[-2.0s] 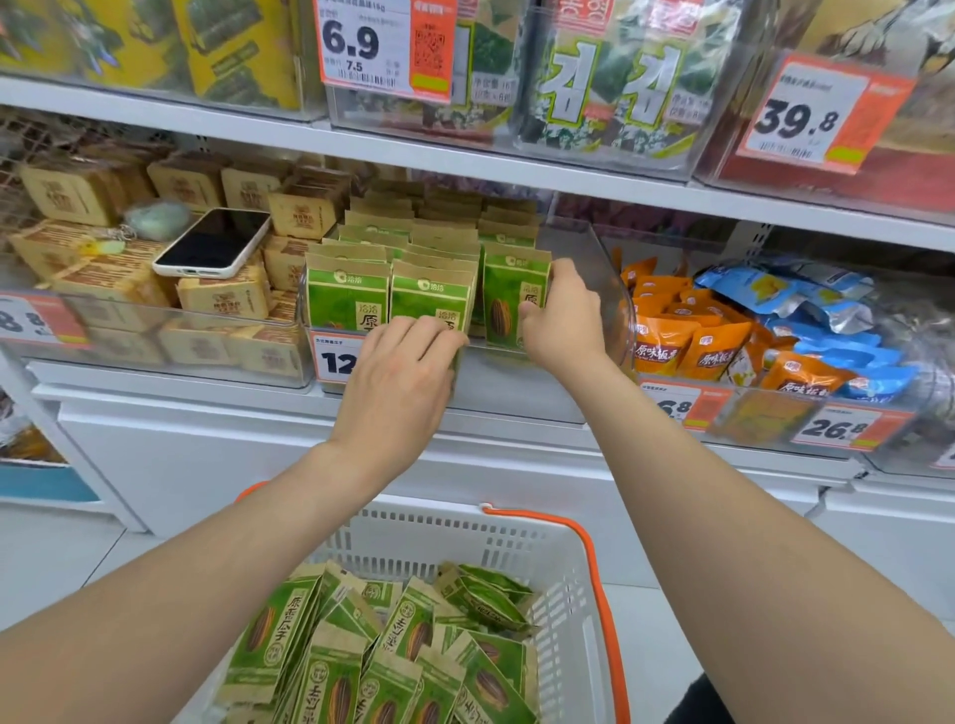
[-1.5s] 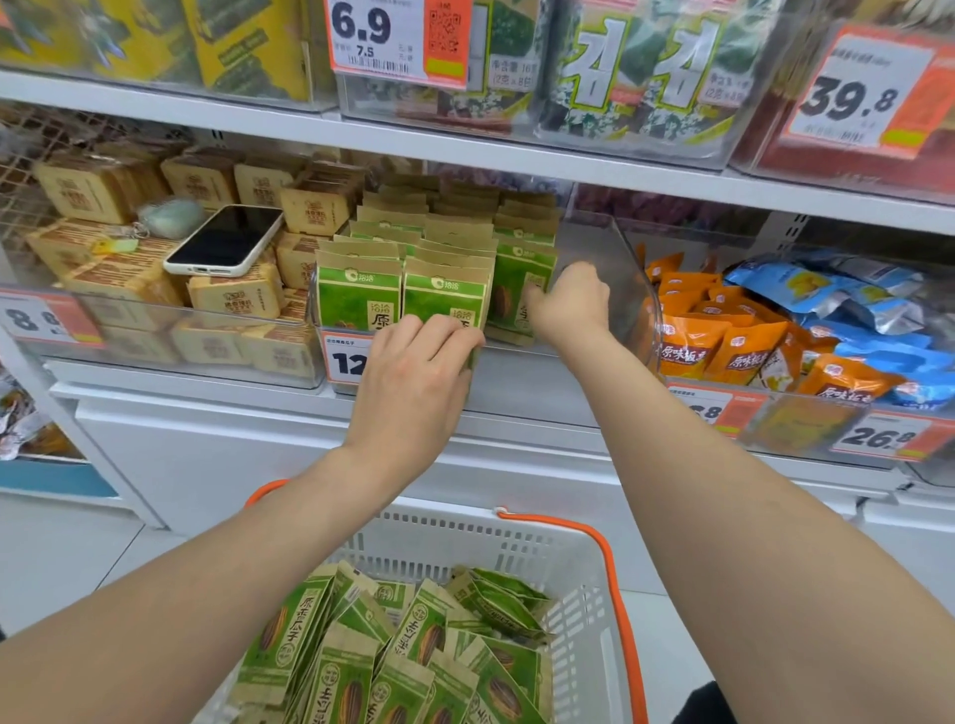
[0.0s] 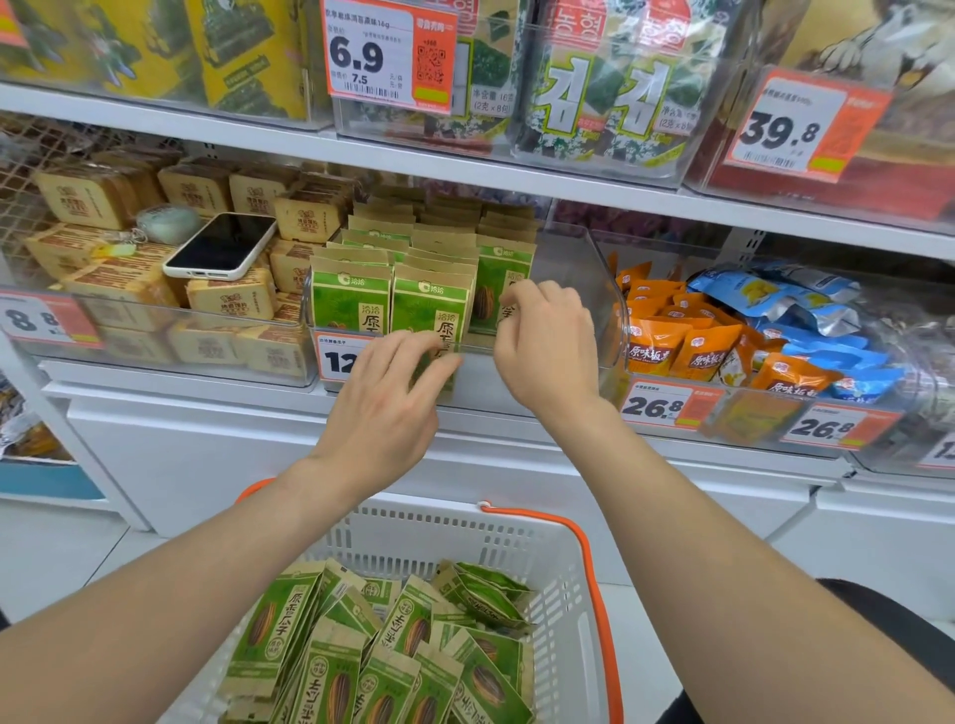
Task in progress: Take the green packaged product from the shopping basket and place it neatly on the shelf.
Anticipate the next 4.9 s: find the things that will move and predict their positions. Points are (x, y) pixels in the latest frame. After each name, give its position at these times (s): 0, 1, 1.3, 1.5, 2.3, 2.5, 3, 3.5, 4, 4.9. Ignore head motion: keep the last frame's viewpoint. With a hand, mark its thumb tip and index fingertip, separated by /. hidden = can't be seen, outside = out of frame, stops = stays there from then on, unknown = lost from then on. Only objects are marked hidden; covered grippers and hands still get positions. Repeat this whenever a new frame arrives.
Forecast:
green sunflower seed packet: hidden hidden hidden (399, 661) (430, 510) (449, 476) (554, 301) (516, 289) (514, 302) (504, 284)
left hand: (412, 388)/(442, 356) (294, 710)/(363, 693) (305, 707)/(363, 689) (359, 717)/(391, 633) (394, 466)/(399, 486) (411, 442)/(418, 464) (460, 375)/(477, 343) (433, 386)/(461, 340) (438, 383)/(455, 351) (440, 389)/(455, 355)
right hand: (518, 318)/(509, 307) (432, 599)/(424, 605) (441, 603)/(435, 612) (451, 593)/(446, 601) (447, 515)/(454, 519) (467, 472)/(481, 466) (546, 312)/(602, 263) (532, 304)/(547, 280) (528, 322)/(561, 285) (481, 319)/(478, 323)

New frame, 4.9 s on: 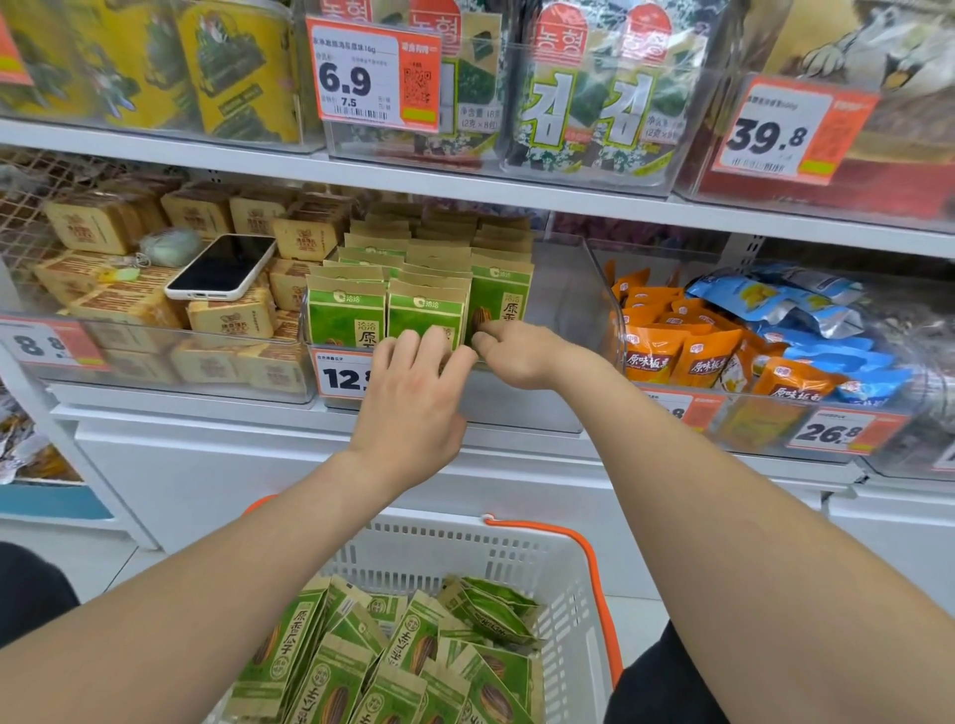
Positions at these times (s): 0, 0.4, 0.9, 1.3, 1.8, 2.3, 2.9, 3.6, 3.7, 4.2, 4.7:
green sunflower seed packet: (500, 296) (498, 306) (494, 316) (494, 316) (494, 316) (494, 316) (494, 316) (494, 316) (494, 316) hidden hidden
green sunflower seed packet: hidden hidden (351, 622) (351, 622) (346, 622) (388, 598) (482, 429) (541, 296) (540, 262) (513, 313) (499, 312)
left hand: (437, 403)/(452, 368) (438, 399)/(456, 356) (385, 523)/(377, 529) (263, 652)/(322, 646) (313, 658)/(317, 624) (366, 607)/(372, 576) (475, 481)/(464, 456) (477, 324)/(497, 279) (459, 318)/(476, 276) (451, 336)/(438, 277) (452, 336)/(435, 278)
right hand: (478, 332)/(476, 336) (499, 326)/(506, 342) (428, 495)/(428, 488) (425, 605)/(424, 617) (431, 606)/(431, 616) (445, 573)/(436, 552) (450, 416)/(503, 373) (502, 290)/(540, 249) (506, 273)/(540, 228) (510, 324)/(526, 290) (481, 335)/(544, 294)

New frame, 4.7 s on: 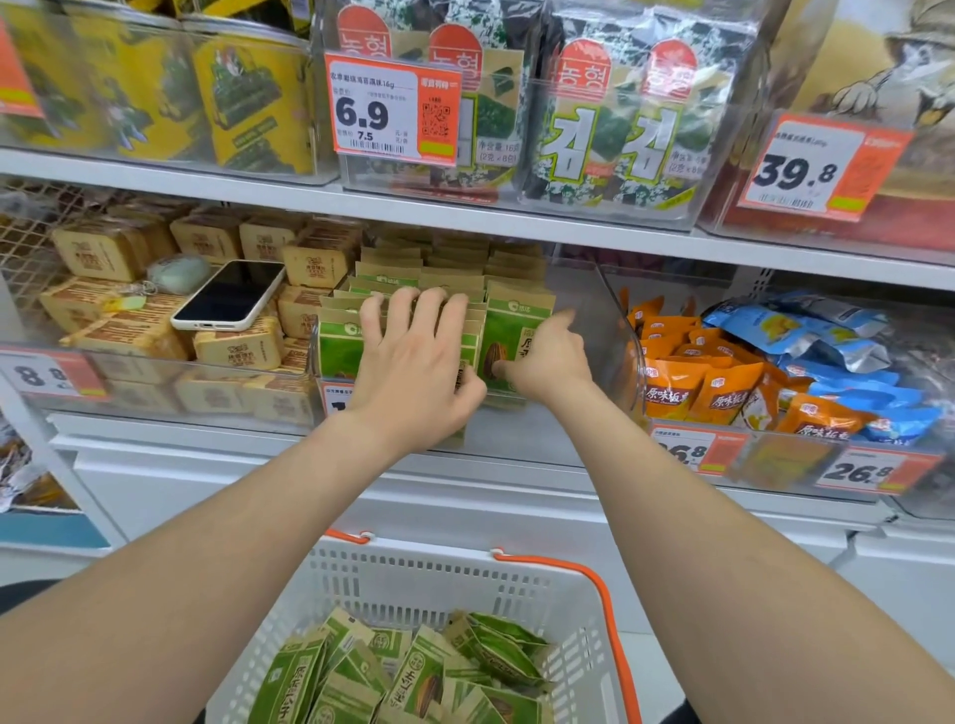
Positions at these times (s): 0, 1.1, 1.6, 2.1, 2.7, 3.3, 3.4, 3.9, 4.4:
green sunflower seed packet: outside outside outside outside (479, 616) (520, 400) (534, 364) (531, 381) (558, 317)
left hand: (466, 371)/(448, 309) (479, 525)/(457, 522) outside outside (460, 599)/(466, 564) (483, 421)/(485, 387) (502, 407)/(495, 364) (508, 467)/(512, 440) (458, 402)/(464, 373)
right hand: (494, 365)/(557, 323) (496, 449)/(522, 470) outside outside (519, 584)/(535, 561) (546, 424)/(553, 403) (561, 389)/(570, 366) (570, 357)/(554, 360) (600, 308)/(616, 296)

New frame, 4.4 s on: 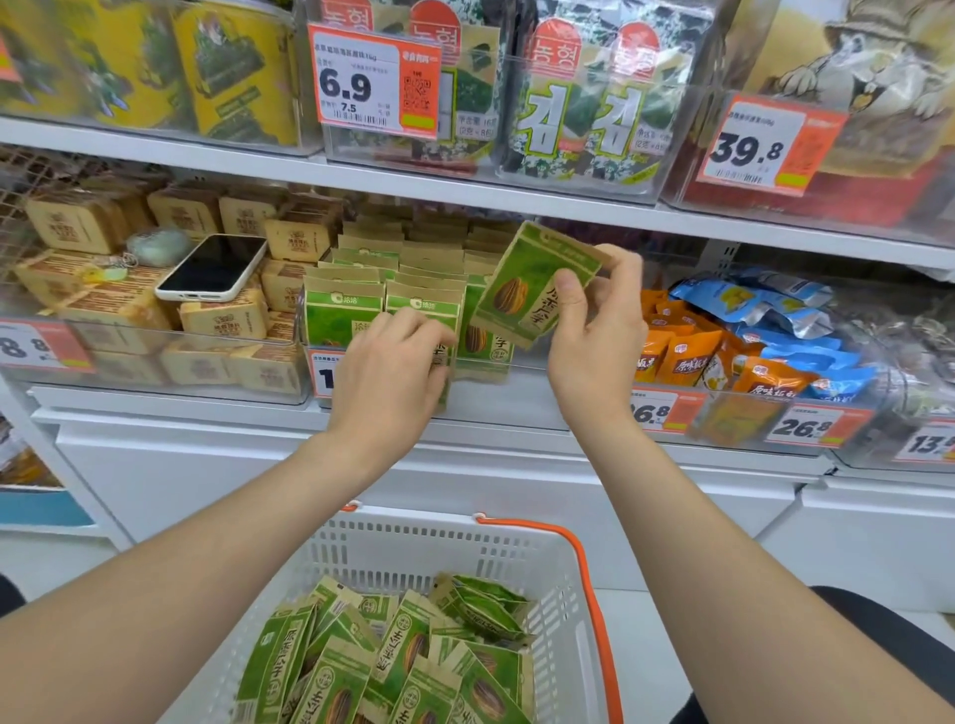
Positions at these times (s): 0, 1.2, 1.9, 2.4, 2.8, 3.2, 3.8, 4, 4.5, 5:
green sunflower seed packet: (534, 284) (489, 343) stops
green sunflower seed packet: (485, 612) (485, 612) (485, 612) (485, 612) (442, 595) (432, 586) (418, 567) (453, 536) (467, 422) (531, 276)
left hand: (441, 367)/(447, 339) (434, 409)/(438, 412) (437, 570)/(431, 574) (416, 570)/(416, 579) (411, 570)/(407, 580) (410, 563)/(404, 537) (477, 552)/(473, 515) (466, 499)/(483, 477) (445, 372)/(429, 428) (422, 387)/(444, 355)
right hand: (573, 274)/(587, 264) (522, 337)/(533, 338) (507, 609)/(495, 593) (495, 667)/(475, 635) (489, 650)/(470, 624) (453, 570)/(454, 554) (448, 515)/(448, 504) (476, 481)/(495, 462) (480, 409)/(485, 384) (550, 281)/(570, 249)

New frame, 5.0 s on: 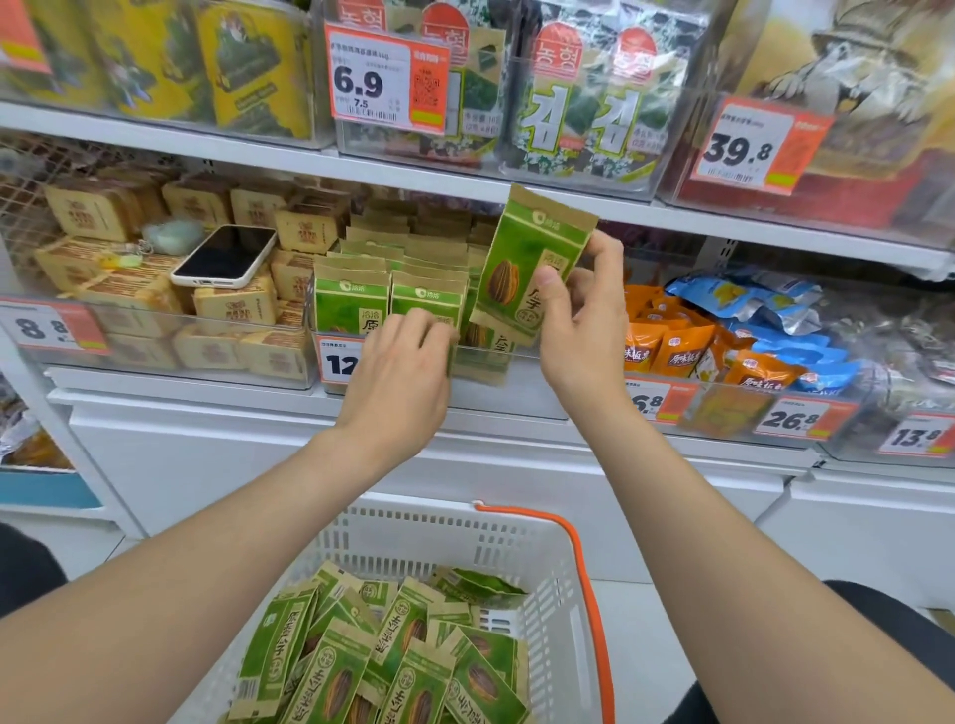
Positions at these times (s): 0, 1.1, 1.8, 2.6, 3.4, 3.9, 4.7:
green sunflower seed packet: (531, 266) (485, 349) stops
green sunflower seed packet: (482, 584) (482, 584) (456, 594) (426, 561) (470, 454) (462, 390) (506, 305)
left hand: (425, 373)/(446, 342) (422, 444)/(431, 428) (417, 550)/(415, 552) (398, 603)/(416, 554) (466, 475)/(456, 454) (462, 390)/(458, 374) (393, 377)/(436, 338)
right hand: (550, 272)/(568, 242) (476, 376)/(482, 389) (490, 638)/(475, 616) (430, 542)/(430, 557) (507, 450)/(508, 452) (488, 427)/(547, 361) (515, 317)/(528, 287)

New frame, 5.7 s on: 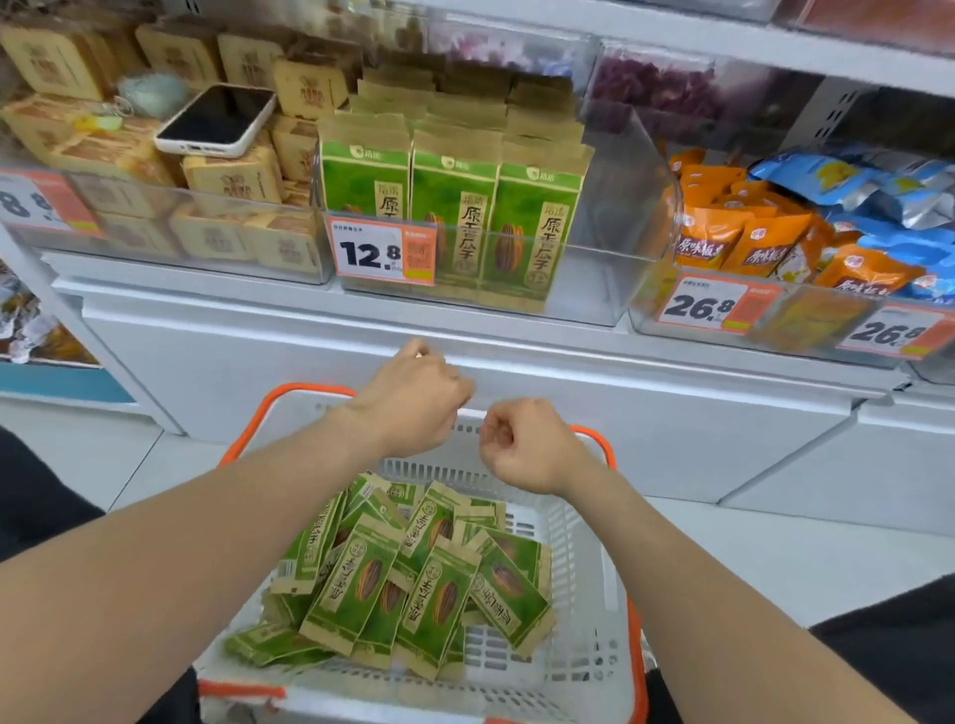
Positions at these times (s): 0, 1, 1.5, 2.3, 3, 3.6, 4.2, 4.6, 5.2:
green sunflower seed packet: (507, 590) (487, 509) (507, 403) (492, 354) (535, 270) (546, 200) (535, 231) (530, 229) (531, 221)
left hand: (445, 403)/(446, 409) (432, 521)/(449, 479) (485, 414)/(481, 398) (483, 251)/(488, 290) (490, 201)/(485, 262) (454, 266)/(471, 234) (458, 274)/(473, 234) (459, 280)/(471, 234) (442, 312)/(460, 266)
right hand: (495, 446)/(495, 455) (507, 479)/(496, 463) (542, 426)/(562, 400) (534, 280)/(509, 300) (532, 223)/(541, 196) (557, 179)/(571, 151) (544, 200)/(584, 171) (560, 201)/(561, 211) (543, 269)/(574, 238)

